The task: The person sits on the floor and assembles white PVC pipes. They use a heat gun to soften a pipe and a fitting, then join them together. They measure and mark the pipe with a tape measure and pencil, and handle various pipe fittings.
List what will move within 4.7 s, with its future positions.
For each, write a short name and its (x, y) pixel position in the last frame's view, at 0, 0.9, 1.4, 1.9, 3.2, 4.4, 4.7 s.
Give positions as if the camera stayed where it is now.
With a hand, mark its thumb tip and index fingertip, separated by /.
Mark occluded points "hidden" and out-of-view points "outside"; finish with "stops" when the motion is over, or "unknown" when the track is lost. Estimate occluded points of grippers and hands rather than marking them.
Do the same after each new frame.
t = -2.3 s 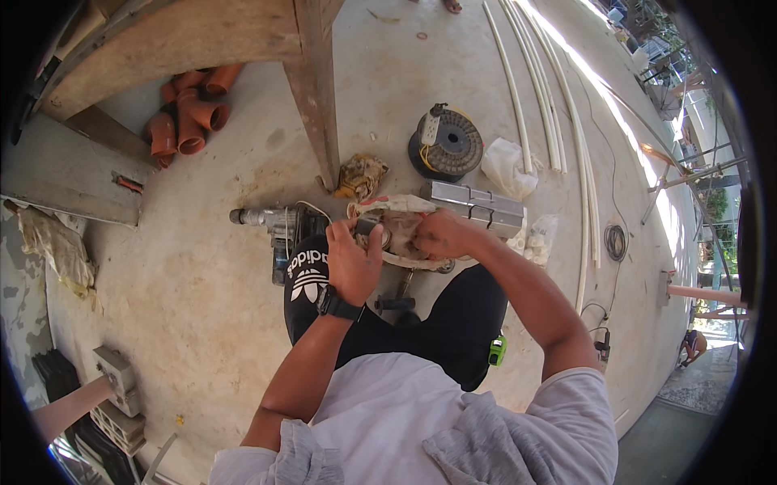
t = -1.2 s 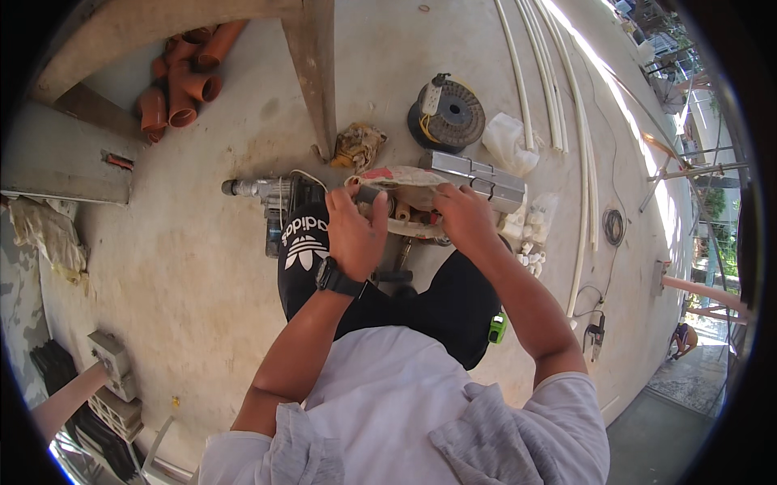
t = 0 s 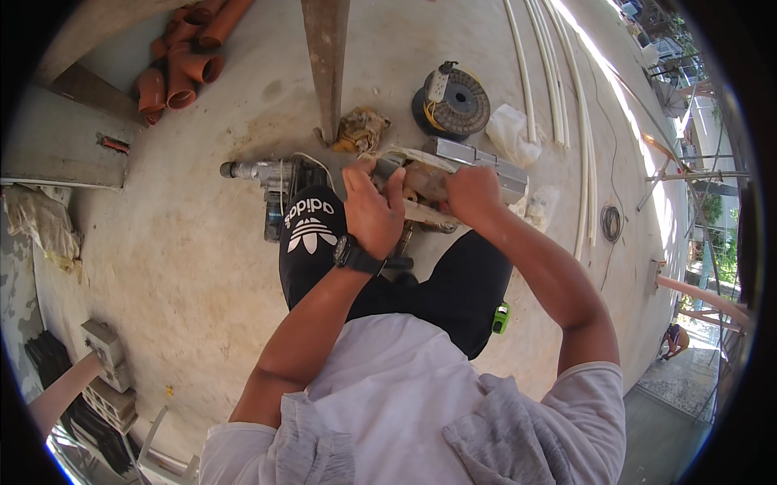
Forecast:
flat gray bar tool: (386, 170) (369, 173) (367, 173) (368, 175) (384, 174) (377, 168) (387, 171)
yellow-labeled tin can: (389, 188) (389, 188) (389, 188) hidden (526, 190) hidden hidden
left hand: (402, 174)/(373, 165) (383, 173)/(355, 168) (380, 178)/(352, 172) (385, 180)/(354, 172) (330, 179)/(333, 181) (332, 181)/(333, 181) (341, 184)/(344, 184)
right hand: (453, 202)/(450, 184) (413, 198)/(407, 189) (410, 197)/(410, 192) (372, 194)/(380, 192) (532, 223)/(548, 180) (447, 230)/(433, 215) (382, 191)/(380, 181)

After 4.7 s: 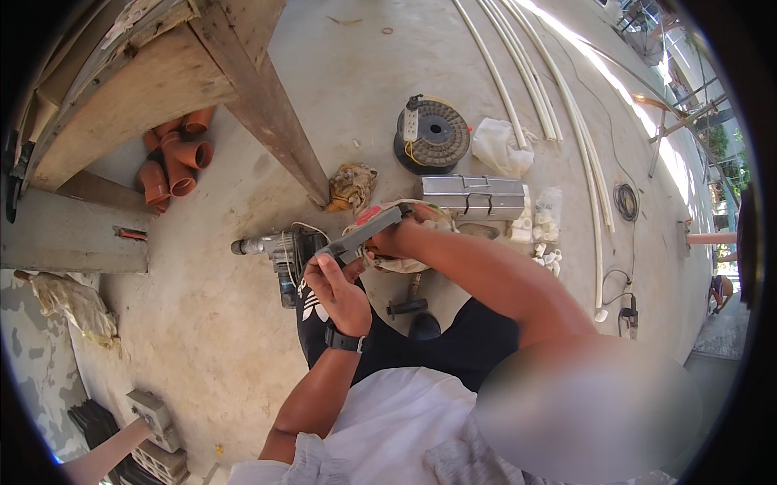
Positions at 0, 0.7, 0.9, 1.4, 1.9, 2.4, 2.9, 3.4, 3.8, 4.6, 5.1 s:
red and white printed sack: (395, 236) (401, 231) (405, 231) (395, 235) (406, 236) (406, 237) (420, 236) (416, 238) (423, 235) (422, 238) (428, 234)
flat gray bar tool: (362, 235) (372, 236) (373, 235) (372, 233) (379, 237) (362, 251) (381, 260) (374, 257) hidden hidden hidden
green pipe cutter: hidden hidden hidden hidden (413, 249) (484, 263) (576, 221) (565, 241) (520, 258) (496, 270) hidden
left hand: (320, 258)/(326, 255) (329, 254)/(336, 251) (331, 254)/(337, 250) (313, 254)/(325, 251) (316, 265)/(331, 254) (317, 279)/(323, 268) (328, 292)/(325, 271) (366, 268)/(344, 259) (390, 252)/(362, 247) (382, 259)/(367, 252) (380, 264)/(375, 235)
right hand: (377, 244)/(375, 233) (372, 242)/(374, 233) (371, 243)/(373, 234) (370, 249)/(368, 240) (430, 286)/(434, 279) (514, 302)/(528, 293) (611, 236)/(616, 241) (592, 245)/(598, 250) (540, 257)/(545, 263) (509, 274)/(514, 276) (389, 247)/(387, 237)

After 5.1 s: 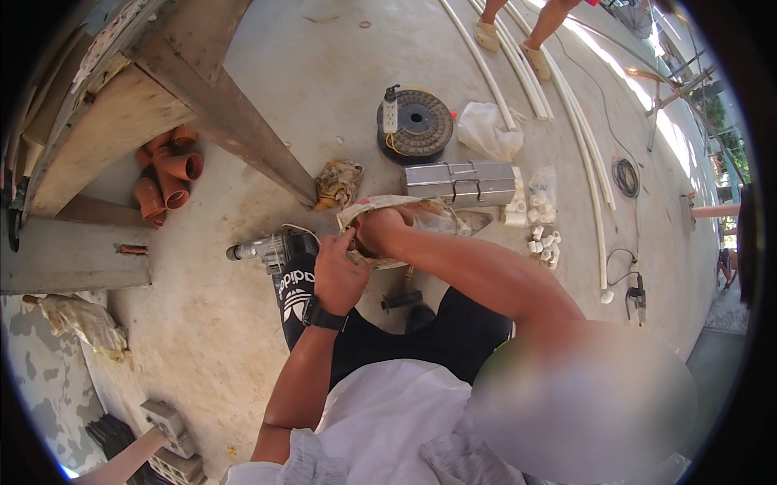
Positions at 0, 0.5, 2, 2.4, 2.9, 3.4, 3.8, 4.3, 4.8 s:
red and white printed sack: (407, 226) (394, 229) (399, 228) (396, 229) (398, 227) (397, 230) (394, 231) (364, 228) (361, 232)
yellow-labeled tin can: (456, 258) (456, 258) (456, 258) (456, 258) (456, 258) (456, 258) (447, 268) (330, 252) (342, 249)
butane gas canister: hidden hidden hidden (519, 224) (365, 226) (349, 224) stops
left hand: (360, 260)/(353, 231) (358, 260)/(349, 227) (358, 262)/(348, 224) (363, 264)/(351, 225) (360, 264)/(349, 224) (356, 269)/(348, 229) (358, 273)/(347, 235) (361, 276)/(348, 236) (354, 268)/(333, 232)
right hand: (373, 242)/(371, 232) (375, 244)/(370, 227) (429, 257)/(434, 237) (523, 253)/(545, 199) (356, 235)/(372, 217) (474, 218)/(485, 220) (448, 265)/(457, 249) (415, 269)/(421, 202) (382, 265)/(390, 222)

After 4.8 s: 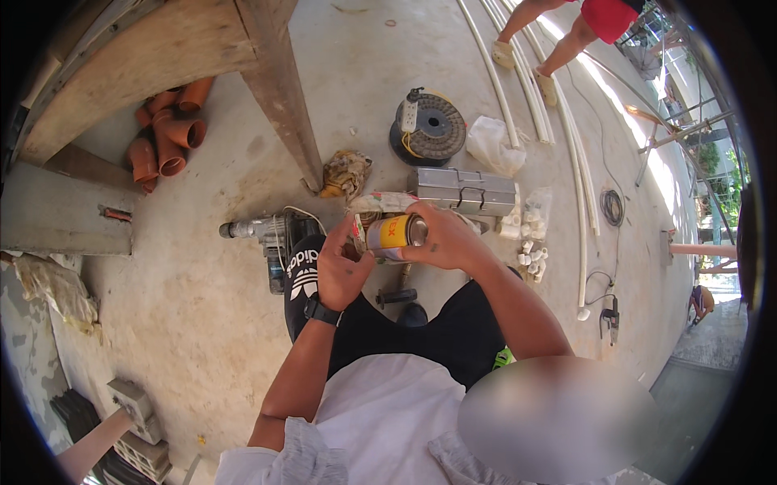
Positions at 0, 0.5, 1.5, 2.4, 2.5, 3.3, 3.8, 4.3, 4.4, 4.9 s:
red and white printed sack: (382, 222) (387, 225) (394, 223) (341, 204) (342, 205) (335, 198) (327, 198) (324, 194) (327, 196) (339, 193)
yellow-labeled tin can: (396, 233) (389, 225) (506, 202) (443, 262) (445, 264) (440, 261) (441, 269) (440, 269) (439, 269) (442, 260)
left hand: (370, 257)/(353, 219) (367, 255)/(361, 215) (355, 240)/(344, 207) (306, 151)/(306, 130) (303, 148)/(302, 130) (314, 121)/(305, 108) (335, 78)/(296, 82) (328, 93)/(288, 86) (337, 100)/(298, 87) (335, 143)/(320, 107)
right hand: (402, 257)/(411, 216) (387, 247)/(392, 213) (504, 217)/(507, 175) (434, 273)/(451, 257) (439, 260)/(454, 256) (439, 255)/(441, 262) (451, 246)/(449, 259) (453, 246)/(453, 257) (451, 245)/(451, 256) (433, 253)/(441, 256)

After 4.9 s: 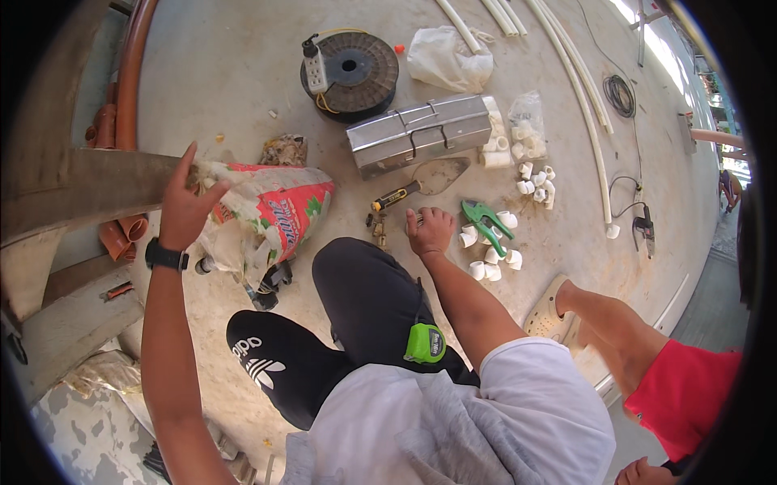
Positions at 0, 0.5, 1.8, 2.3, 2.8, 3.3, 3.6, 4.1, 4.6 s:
yellow-labeled tin can: (419, 223) (417, 223) (340, 232) (341, 230) (341, 230) (341, 230) (341, 230) hidden hidden
green pipe cutter: (486, 223) (486, 223) hidden (482, 219) (492, 216) (412, 345) outside hidden (630, 418)
dark gray torch head: (381, 275) (381, 275) (381, 275) (374, 280) (353, 252) hidden hidden hidden hidden
left hand: (220, 182)/(192, 146) (201, 205)/(173, 183) (347, 326)/(336, 302) (393, 268)/(392, 260) (378, 273)/(374, 241) (362, 366)/(386, 386) outside unknown
right hand: (409, 214)/(421, 211) (408, 216)/(423, 208) (354, 247)/(364, 221) (490, 247)/(499, 222) (494, 244)/(496, 236) (436, 361)/(412, 376) outside (689, 428)/(666, 405) (624, 417)/(612, 410)

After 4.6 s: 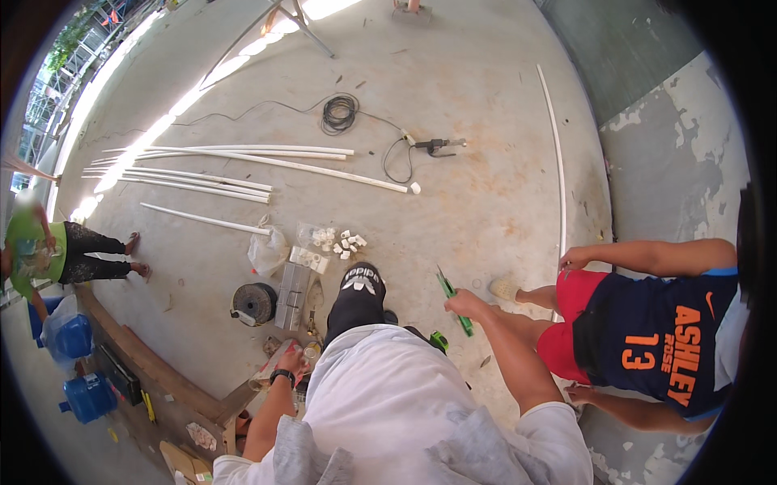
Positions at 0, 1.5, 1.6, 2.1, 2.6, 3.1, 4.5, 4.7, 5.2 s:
green pipe cutter: (455, 301) (470, 193) stops
long white PVC pipe: (303, 167) (311, 196) (311, 197) (326, 168) (297, 135) (307, 135) (322, 149) (329, 148) (327, 156)
white PVC elbow fitting: (415, 188) (415, 188) (415, 188) (413, 183) (411, 178) (409, 173) (468, 200) (471, 172) (456, 173)
left hand: (302, 350)/(304, 355) (387, 203)/(386, 198) (387, 202)/(386, 198) (387, 160)/(387, 158) (394, 144)/(389, 140) (400, 144)/(395, 138) (410, 155)/(402, 152) (419, 153)/(412, 150) (416, 162)/(408, 160)
right hand: (445, 307)/(450, 304) (463, 201)/(480, 200) (463, 203)/(478, 201) (406, 198)/(409, 196) (418, 192)/(416, 193) (406, 162)/(404, 169) (456, 205)/(459, 211) (467, 173)/(467, 175) (455, 169)/(454, 174)

